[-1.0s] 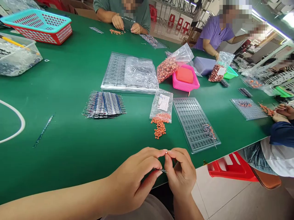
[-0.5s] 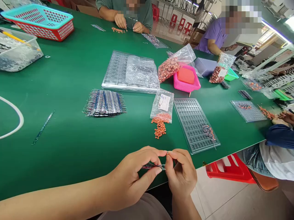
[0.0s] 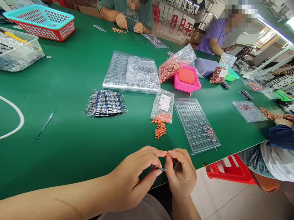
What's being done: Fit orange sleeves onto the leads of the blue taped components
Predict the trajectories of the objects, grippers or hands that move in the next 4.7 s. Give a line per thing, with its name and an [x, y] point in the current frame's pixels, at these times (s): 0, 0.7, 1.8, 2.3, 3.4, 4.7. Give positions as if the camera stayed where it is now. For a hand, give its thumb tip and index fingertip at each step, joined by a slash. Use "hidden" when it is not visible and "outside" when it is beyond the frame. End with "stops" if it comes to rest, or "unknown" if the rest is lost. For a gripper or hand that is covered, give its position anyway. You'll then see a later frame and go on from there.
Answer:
blue taped component strip: [157, 168] [152, 163] [155, 159] [154, 161] [153, 167] [152, 168]
small orange sleeve: [167, 153] [167, 154] [165, 155] [164, 155] [162, 161] [160, 164]
left hand: [154, 169]/[162, 173] [157, 163]/[160, 166] [161, 155]/[160, 157] [162, 155]/[159, 158] [160, 159]/[156, 166] [158, 162]/[155, 169]
right hand: [168, 156]/[167, 154] [169, 157]/[167, 156] [167, 158]/[165, 157] [165, 158]/[164, 158] [163, 163]/[162, 161] [161, 163]/[160, 166]

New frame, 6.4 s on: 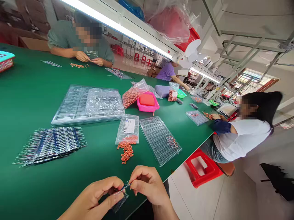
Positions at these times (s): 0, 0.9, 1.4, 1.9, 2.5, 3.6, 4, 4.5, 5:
blue taped component strip: [119, 198] [116, 185] [114, 184] [117, 183] [117, 185] stops
left hand: [125, 188]/[117, 204] [124, 175]/[120, 182] [122, 172]/[119, 180] [122, 177]/[122, 182] [124, 184]/[123, 188] stops
right hand: [130, 188]/[130, 188] [150, 158]/[146, 156] [136, 159]/[132, 156] [136, 166]/[134, 171] [135, 174]/[130, 173] stops

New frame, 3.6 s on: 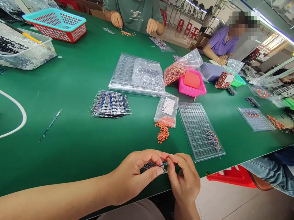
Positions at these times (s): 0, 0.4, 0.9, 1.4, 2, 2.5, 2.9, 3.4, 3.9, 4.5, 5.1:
blue taped component strip: [156, 166] [156, 166] [156, 166] [157, 166] [158, 169] [158, 169] [156, 159] [159, 162] [159, 162] [157, 171] [157, 174]
small orange sleeve: [168, 158] [167, 157] [168, 157] [167, 157] [169, 156] [168, 157] [169, 160] [168, 160] [167, 161] [168, 165] [167, 166]
left hand: [162, 169]/[160, 171] [161, 168]/[161, 170] [161, 168]/[162, 170] [161, 168]/[161, 171] [160, 170]/[165, 174] [159, 171]/[164, 174] [164, 157]/[161, 158] [165, 161]/[163, 162] [164, 162]/[163, 163] [164, 165]/[162, 167] [164, 165]/[161, 169]
right hand: [171, 160]/[169, 157] [170, 160]/[167, 156] [170, 161]/[169, 157] [169, 159]/[167, 157] [170, 160]/[169, 157] [170, 161]/[169, 159] [170, 162]/[169, 161] [169, 163]/[168, 164] [169, 164]/[168, 165] [167, 167]/[168, 168] [168, 168]/[167, 168]

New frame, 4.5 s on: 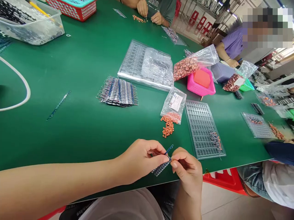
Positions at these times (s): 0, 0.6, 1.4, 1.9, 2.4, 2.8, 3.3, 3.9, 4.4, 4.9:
blue taped component strip: [162, 164] [161, 167] [161, 169] [161, 169] [160, 168] [161, 167] [161, 169] [163, 156] [162, 162] [161, 159]
small orange sleeve: [172, 159] [172, 160] [170, 163] [169, 165] [167, 163] [167, 165] [170, 164] [171, 156] [172, 163] [227, 149]
left hand: [170, 158]/[166, 161] [170, 159]/[166, 163] [168, 162]/[163, 167] [167, 163]/[162, 170] [167, 162]/[162, 169] [166, 162]/[162, 169] [170, 163]/[166, 166] [168, 159]/[169, 159] [165, 165]/[163, 169] [170, 160]/[163, 165]
right hand: [171, 161]/[172, 162] [172, 162]/[171, 162] [170, 164]/[168, 164] [169, 165]/[168, 165] [169, 163]/[167, 164] [168, 164]/[167, 164] [171, 165]/[170, 165] [172, 159]/[171, 158] [173, 163]/[170, 164] [234, 153]/[227, 150]

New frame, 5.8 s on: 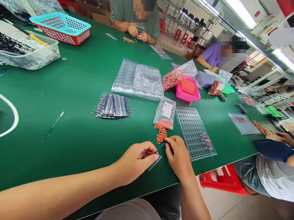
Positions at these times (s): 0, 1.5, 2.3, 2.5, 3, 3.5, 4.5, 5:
blue taped component strip: [153, 158] [156, 158] [160, 163] [159, 162] [160, 162] [158, 160] [167, 176] [164, 171]
small orange sleeve: hidden [168, 151] [168, 154] [167, 155] [167, 156] [165, 157] [169, 158] [169, 156]
left hand: [161, 155]/[156, 159] [162, 160]/[161, 161] [164, 165]/[162, 165] [165, 163]/[162, 162] [163, 163]/[163, 164] [163, 158]/[158, 159] [155, 172]/[164, 175] [157, 171]/[164, 174]
right hand: [168, 143]/[163, 138] [170, 153]/[168, 155] [170, 159]/[169, 156] [169, 159]/[167, 155] [169, 160]/[167, 157] [167, 161]/[165, 158] [169, 161]/[169, 163] [169, 159]/[169, 158]

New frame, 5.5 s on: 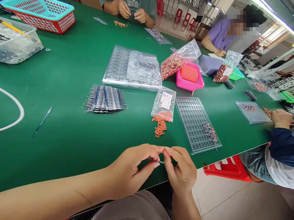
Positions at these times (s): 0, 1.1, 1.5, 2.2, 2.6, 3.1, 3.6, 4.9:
blue taped component strip: [156, 161] [156, 161] [154, 154] [156, 155] [156, 157] [155, 162] [155, 166] [157, 158]
small orange sleeve: [164, 149] [162, 151] [166, 153] [165, 153] [164, 154] [163, 159] [162, 163] [162, 158]
left hand: [155, 162]/[159, 165] [153, 162]/[159, 165] [160, 152]/[159, 153] [161, 155]/[158, 155] [161, 155]/[159, 157] [161, 157]/[158, 161] [160, 161]/[156, 167] [160, 156]/[158, 162]
right hand: [167, 153]/[164, 150] [164, 154]/[163, 152] [167, 155]/[166, 155] [165, 156]/[165, 155] [165, 158]/[164, 157] [164, 162]/[164, 161] [162, 166]/[162, 164] [164, 158]/[163, 159]

